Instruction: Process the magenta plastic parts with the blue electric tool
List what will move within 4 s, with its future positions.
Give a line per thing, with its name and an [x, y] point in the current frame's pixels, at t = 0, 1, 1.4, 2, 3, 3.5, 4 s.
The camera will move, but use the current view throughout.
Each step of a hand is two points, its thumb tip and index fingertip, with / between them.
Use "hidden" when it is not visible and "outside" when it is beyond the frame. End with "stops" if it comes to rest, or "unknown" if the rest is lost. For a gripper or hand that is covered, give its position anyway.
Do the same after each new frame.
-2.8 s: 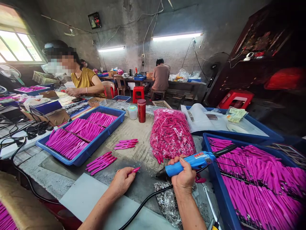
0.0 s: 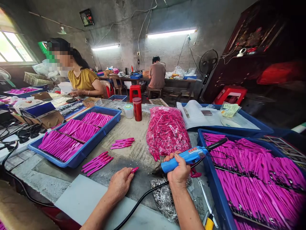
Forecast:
blue electric screwdriver: [183, 159] [163, 153] [159, 152] [157, 152] stops
thin metal hand tool: [206, 218] hidden hidden hidden hidden [198, 229] [200, 225]
right hand: [177, 154]/[178, 154] [157, 152]/[163, 150] [155, 153]/[160, 148] [157, 155]/[157, 149] [204, 219]/[198, 205] outside/[202, 224] outside/[205, 222]

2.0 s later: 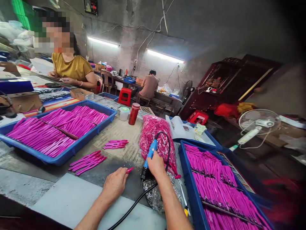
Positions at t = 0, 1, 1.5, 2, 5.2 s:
magenta plastic part: [129, 171] [129, 171] [130, 171] [130, 171] [133, 186]
left hand: [126, 174]/[127, 177] [127, 174]/[128, 176] [127, 175]/[127, 178] [127, 175]/[128, 178] [139, 192]/[137, 193]
right hand: [151, 158]/[151, 153] [185, 210]/[180, 201] [184, 227]/[181, 216] outside/[183, 214] unknown

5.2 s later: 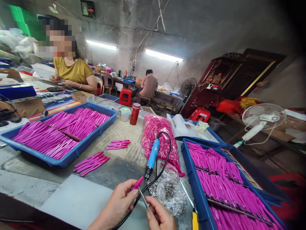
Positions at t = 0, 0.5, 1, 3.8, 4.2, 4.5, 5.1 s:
blue electric screwdriver: [153, 155] [153, 155] [153, 155] [153, 155] [153, 156] [153, 154] [166, 155]
magenta plastic part: [137, 185] [138, 186] [134, 183] [123, 177] [121, 180] stops
left hand: [143, 190]/[142, 192] [141, 192]/[141, 195] [140, 188]/[138, 191] [125, 176]/[119, 192] [122, 180]/[117, 193] [121, 181]/[119, 192] [119, 182]/[118, 192]

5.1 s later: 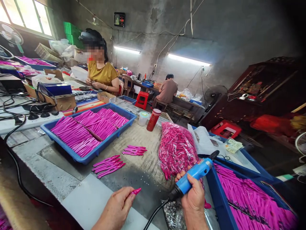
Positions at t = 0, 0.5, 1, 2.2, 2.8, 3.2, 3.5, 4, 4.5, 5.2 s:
blue electric screwdriver: [192, 177] [198, 178] [200, 178] [201, 177] stops
magenta plastic part: [136, 192] [139, 184] [138, 185] [143, 179] [142, 178] stops
left hand: [134, 193]/[132, 204] [134, 186]/[135, 188] [134, 186]/[135, 187] [141, 179]/[138, 184] [142, 178]/[138, 182] [140, 178]/[136, 182] stops
right hand: [187, 174]/[188, 169] [192, 176]/[190, 170] stops

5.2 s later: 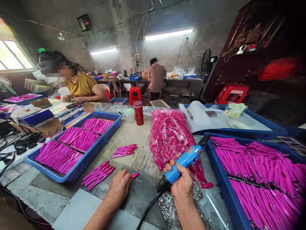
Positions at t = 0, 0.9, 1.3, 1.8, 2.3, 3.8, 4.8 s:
magenta plastic part: [134, 176] [135, 173] [134, 173] [131, 171] [129, 172] [136, 174] [136, 174]
left hand: [132, 178]/[130, 183] [132, 174]/[130, 180] [131, 176]/[129, 181] [127, 174]/[126, 177] [126, 174]/[124, 179] [133, 176]/[132, 181] [133, 176]/[133, 181]

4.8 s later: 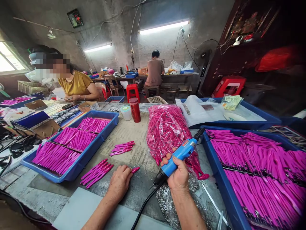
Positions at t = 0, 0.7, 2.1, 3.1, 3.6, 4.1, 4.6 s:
magenta plastic part: [134, 171] [131, 167] [134, 168] [129, 165] [132, 172] [133, 172] [130, 170]

